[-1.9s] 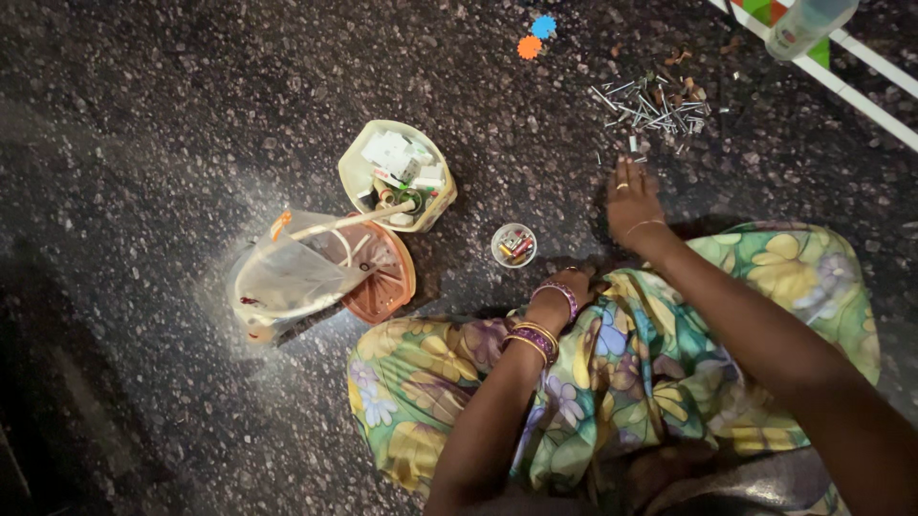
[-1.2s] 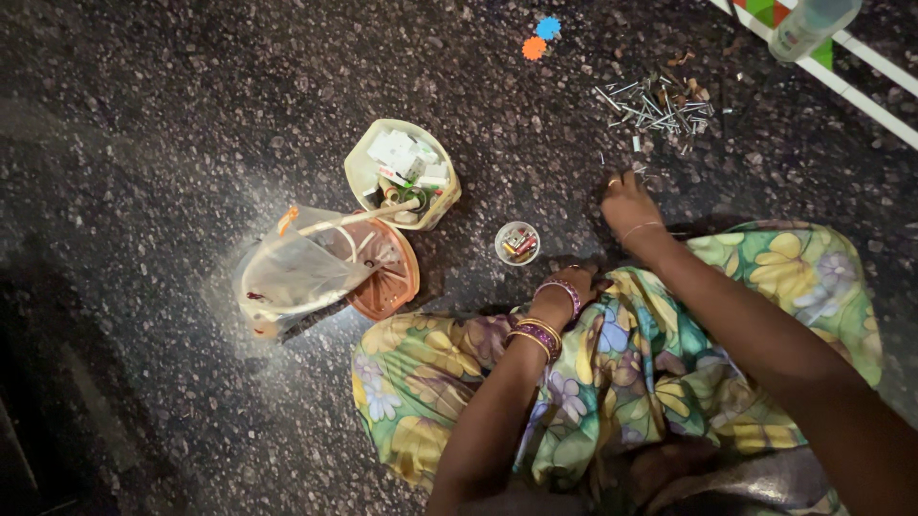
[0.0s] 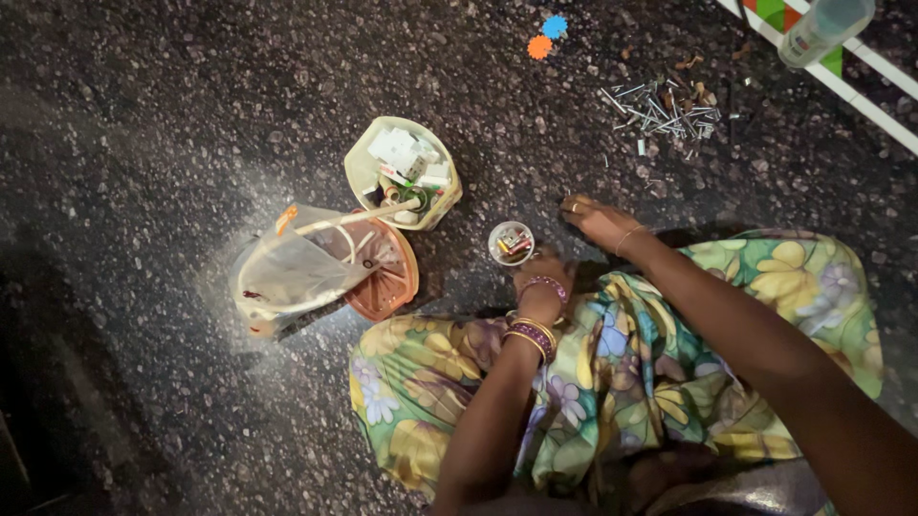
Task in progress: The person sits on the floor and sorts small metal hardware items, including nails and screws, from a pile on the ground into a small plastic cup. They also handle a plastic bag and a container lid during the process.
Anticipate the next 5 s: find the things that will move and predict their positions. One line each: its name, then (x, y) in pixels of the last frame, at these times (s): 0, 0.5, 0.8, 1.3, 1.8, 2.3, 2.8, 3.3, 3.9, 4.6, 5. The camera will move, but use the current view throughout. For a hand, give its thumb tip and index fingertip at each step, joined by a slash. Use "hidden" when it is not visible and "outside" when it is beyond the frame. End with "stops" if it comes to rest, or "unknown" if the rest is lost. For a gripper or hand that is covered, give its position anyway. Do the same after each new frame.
tall clear plastic cup: (823, 30) (823, 30) (823, 30) (823, 30) (823, 30) (823, 30) (823, 30) (827, 27) (583, 255) (564, 245) (561, 242)
long steel nail: (612, 100) (612, 100) (612, 100) (612, 100) (609, 97) (574, 195) (563, 203) (571, 190) (571, 190) (593, 190) (575, 233)
left hand: (574, 262)/(549, 267) (589, 275)/(564, 269) (595, 281)/(580, 252) (595, 281)/(583, 263) (590, 285)/(584, 262) (598, 283)/(585, 267) (598, 279)/(588, 266) (583, 289)/(580, 266) (584, 232)/(567, 230) (579, 270)/(548, 227) (578, 268)/(547, 228)
right hand: (584, 224)/(564, 216) (582, 225)/(565, 218) (617, 159)/(599, 151) (626, 108)/(627, 109) (627, 118)/(632, 119) (581, 211)/(586, 202) (565, 214)/(574, 204) (812, 74)/(815, 40) (589, 234)/(578, 231) (609, 204)/(613, 198) (587, 239)/(591, 227)

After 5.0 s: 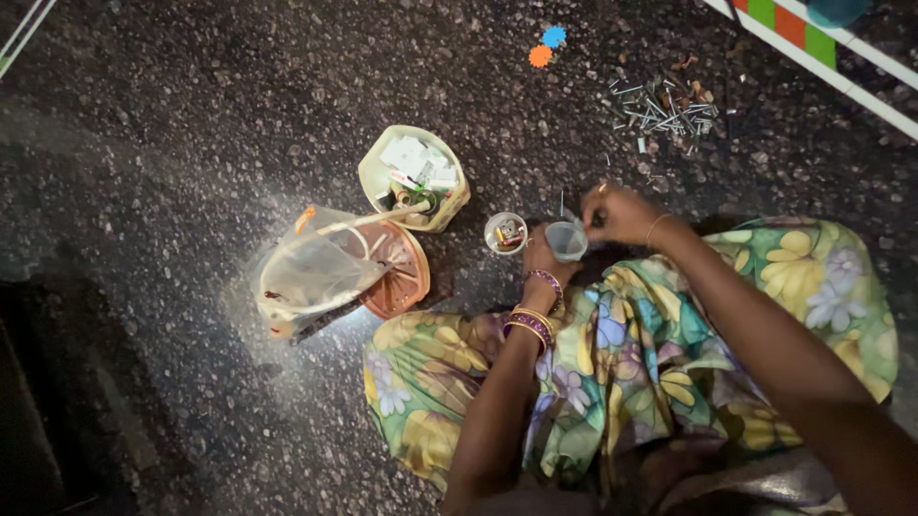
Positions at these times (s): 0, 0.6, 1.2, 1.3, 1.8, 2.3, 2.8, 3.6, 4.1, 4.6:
long steel nail: (562, 202) (562, 202) (576, 207) (575, 227) hidden hidden hidden hidden hidden hidden
right hand: (590, 236)/(594, 224) (579, 209)/(567, 193) (578, 210)/(577, 203) (577, 222)/(575, 213) (657, 126)/(659, 118) (662, 120)/(662, 108) (608, 196)/(604, 188) (659, 126)/(662, 124) (651, 134)/(660, 131) (606, 201)/(599, 192)

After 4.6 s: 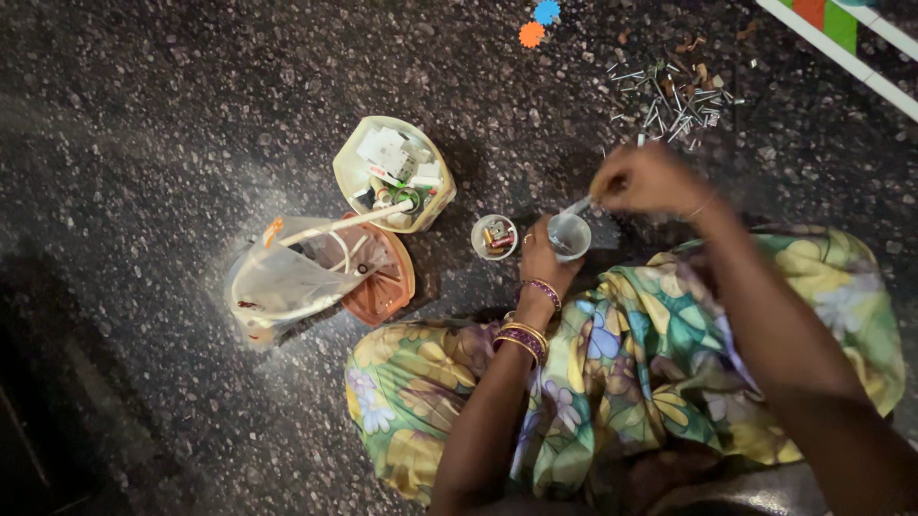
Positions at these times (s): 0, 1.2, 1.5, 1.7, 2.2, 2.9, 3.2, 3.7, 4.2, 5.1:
right hand: (604, 203)/(597, 193) (659, 135)/(658, 118) (647, 131)/(644, 127) (647, 134)/(650, 137) (591, 234)/(581, 224) (674, 106)/(673, 90) (670, 102)/(669, 97) (573, 232)/(560, 219) (666, 140)/(671, 136) (651, 157)/(660, 147)

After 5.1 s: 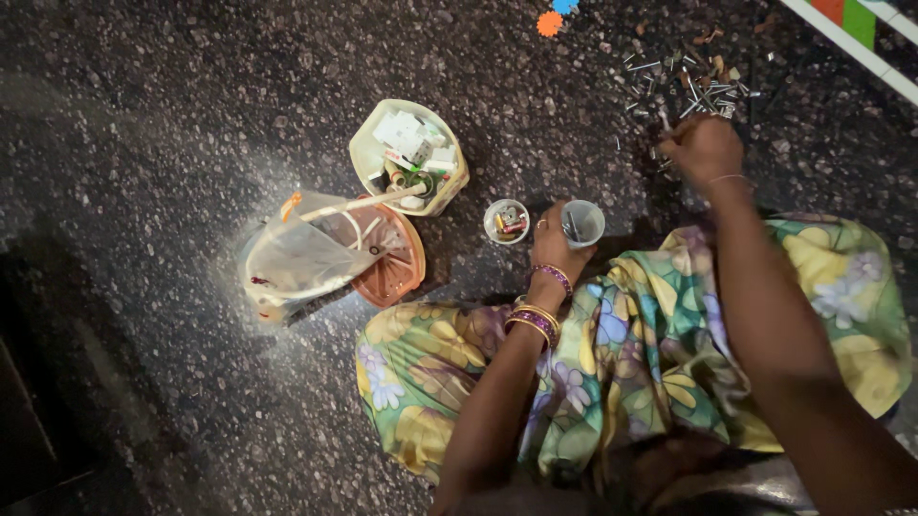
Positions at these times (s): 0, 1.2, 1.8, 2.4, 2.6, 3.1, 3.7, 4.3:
right hand: (662, 152)/(672, 142) (705, 121)/(707, 117) (628, 200)/(618, 193) (686, 124)/(682, 105) (672, 131)/(669, 121) (669, 118)/(668, 111) (572, 218)/(565, 206) (692, 104)/(674, 99)

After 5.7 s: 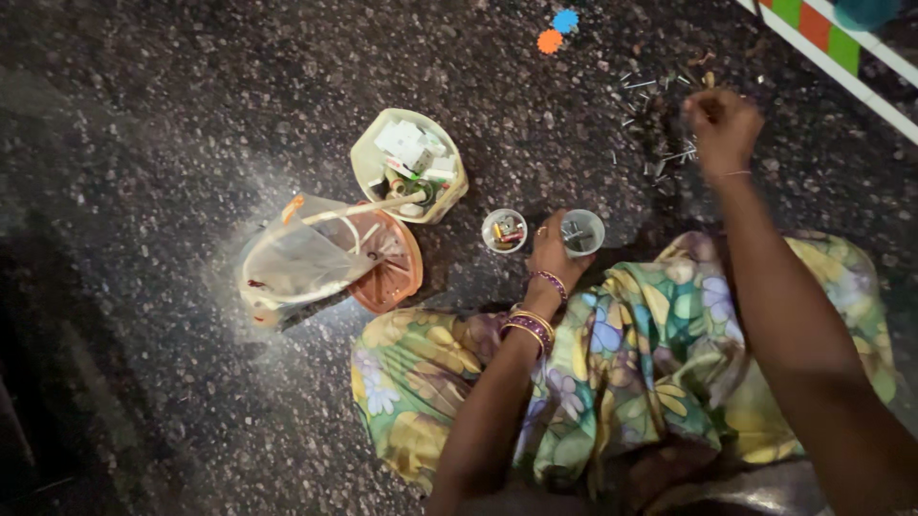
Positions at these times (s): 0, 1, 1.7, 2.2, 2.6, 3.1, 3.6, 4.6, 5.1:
right hand: (689, 102)/(689, 102) (697, 156)/(703, 151) (587, 235)/(581, 226) (672, 97)/(672, 90) (654, 96)/(654, 90) (677, 120)/(679, 113) (590, 227)/(592, 215) (690, 162)/(692, 157) (682, 161)/(682, 158)

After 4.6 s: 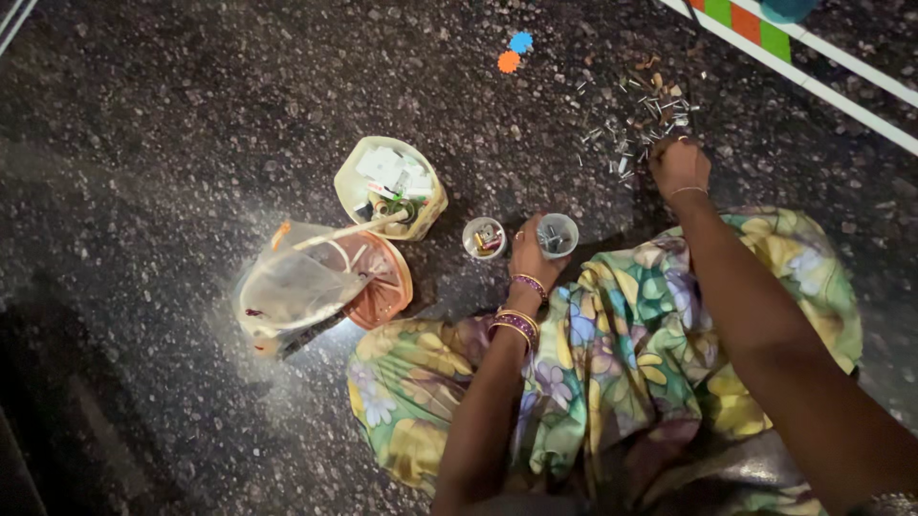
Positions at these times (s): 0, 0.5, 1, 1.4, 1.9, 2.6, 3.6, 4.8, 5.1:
right hand: (653, 160)/(654, 155) (645, 160)/(645, 157) (620, 170)/(620, 161) (586, 190)/(588, 182) (653, 159)/(653, 154) (566, 207)/(566, 199) (604, 166)/(604, 162) (609, 174)/(608, 168) (582, 204)/(582, 197)

